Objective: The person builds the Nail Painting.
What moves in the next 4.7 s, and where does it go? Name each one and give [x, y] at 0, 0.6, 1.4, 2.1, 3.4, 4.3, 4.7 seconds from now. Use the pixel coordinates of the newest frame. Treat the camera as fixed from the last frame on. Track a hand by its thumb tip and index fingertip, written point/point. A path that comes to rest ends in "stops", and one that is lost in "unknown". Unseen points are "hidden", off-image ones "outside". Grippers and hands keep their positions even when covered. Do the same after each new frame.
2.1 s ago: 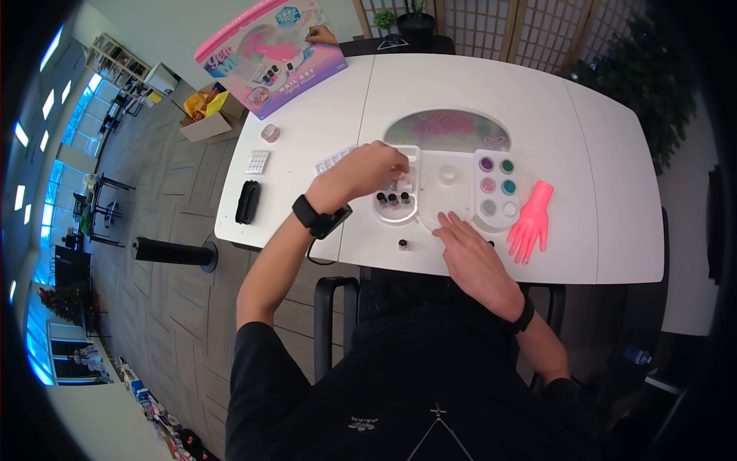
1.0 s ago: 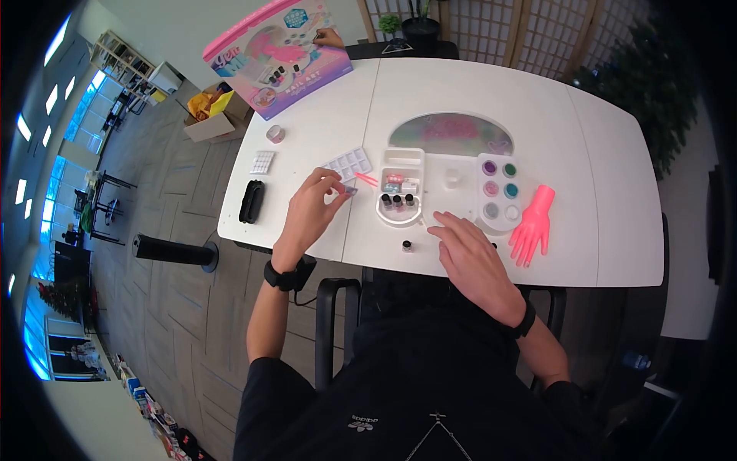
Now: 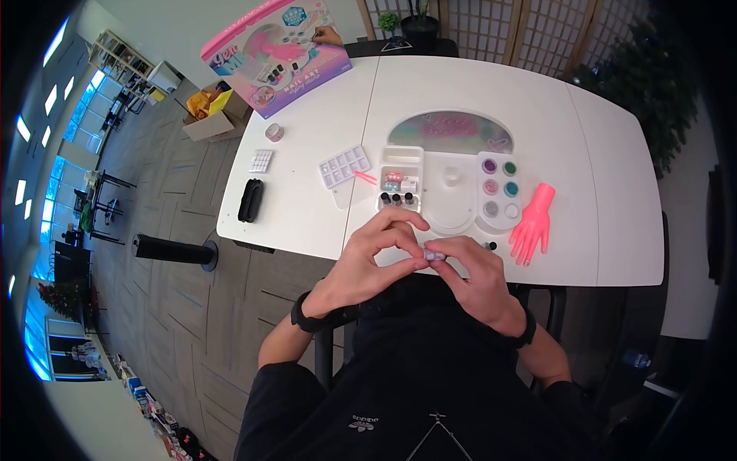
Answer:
small packet of lilac nail decorations: [433, 255] [416, 201] hidden hidden [410, 180] stops
clear plastic lid: [343, 195] hidden hidden [361, 191] hidden hidden [357, 180]
left hand: [421, 269]/[417, 261] [406, 208]/[408, 194] [405, 179]/[404, 173] [404, 179]/[410, 173] [340, 213]/[337, 199] [339, 217]/[329, 182] [349, 204]/[334, 161]
right hand: [429, 265]/[429, 245] [428, 240]/[443, 204] [432, 240]/[445, 205] [430, 241]/[439, 209] [428, 245]/[438, 215] [434, 237]/[439, 201] [456, 206]/[446, 191]

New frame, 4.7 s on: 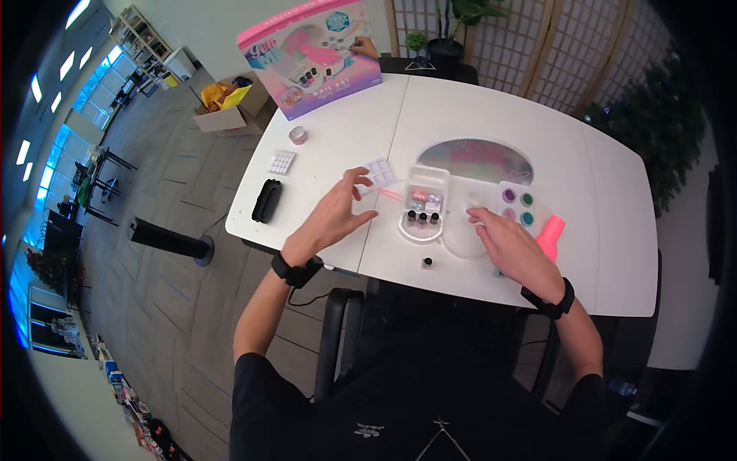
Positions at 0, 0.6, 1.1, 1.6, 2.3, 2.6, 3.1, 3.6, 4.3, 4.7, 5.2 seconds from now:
clear plastic lid: [383, 195] [424, 196] stops
pink manicure sticks: [390, 194] [390, 194] [390, 194] [391, 190] [429, 174] stops
compartment tray of false nails: [373, 176] [373, 176] [373, 176] [373, 176] [373, 176] [373, 176] [373, 176] [373, 176] [375, 175] [380, 164] [466, 156]
left hand: [375, 217]/[366, 173] [406, 211]/[413, 174] [397, 205]/[406, 186] [381, 192]/[383, 186] [419, 175]/[417, 171] [411, 173]/[419, 172] [404, 183]/[423, 178] [402, 184]/[422, 177] [357, 198]/[358, 162] [370, 191]/[358, 150] [450, 192]/[441, 138]
right hand: [481, 230]/[472, 215] [477, 232]/[451, 207] [469, 230]/[446, 211] [469, 216]/[455, 203] [474, 203]/[469, 197] [474, 207]/[464, 202] [471, 219]/[459, 212] [472, 223]/[459, 216] [473, 245]/[458, 234] [470, 224]/[464, 215] [464, 176]/[461, 175]

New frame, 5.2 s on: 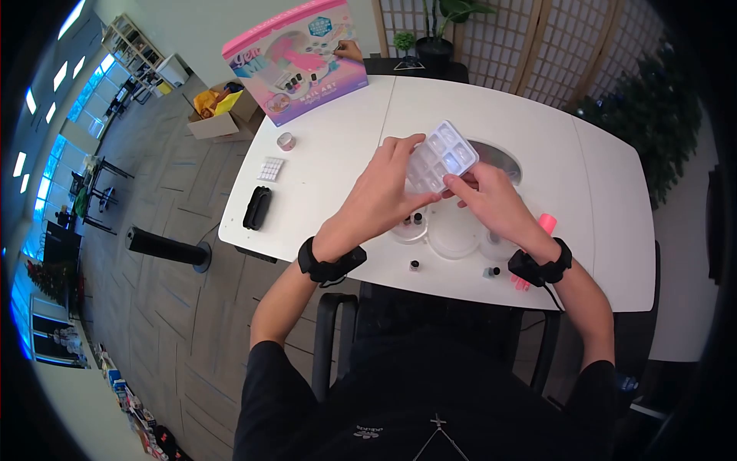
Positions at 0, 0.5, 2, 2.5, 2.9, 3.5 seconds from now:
compartment tray of false nails: [440, 160] [419, 155] [418, 162] stops
pink practice hand: [546, 225] [546, 225] [535, 253] [560, 224] [502, 202] [469, 200]
left hand: [432, 195]/[422, 141] [400, 158]/[399, 153] [378, 159]/[372, 138] [407, 160]/[409, 149] [477, 193]/[475, 180] [459, 191]/[456, 192]
right hand: [446, 179]/[444, 176] [449, 232]/[449, 217] [548, 226]/[550, 222] [578, 191]/[569, 186] [504, 156]/[492, 153] [472, 189]/[478, 194]

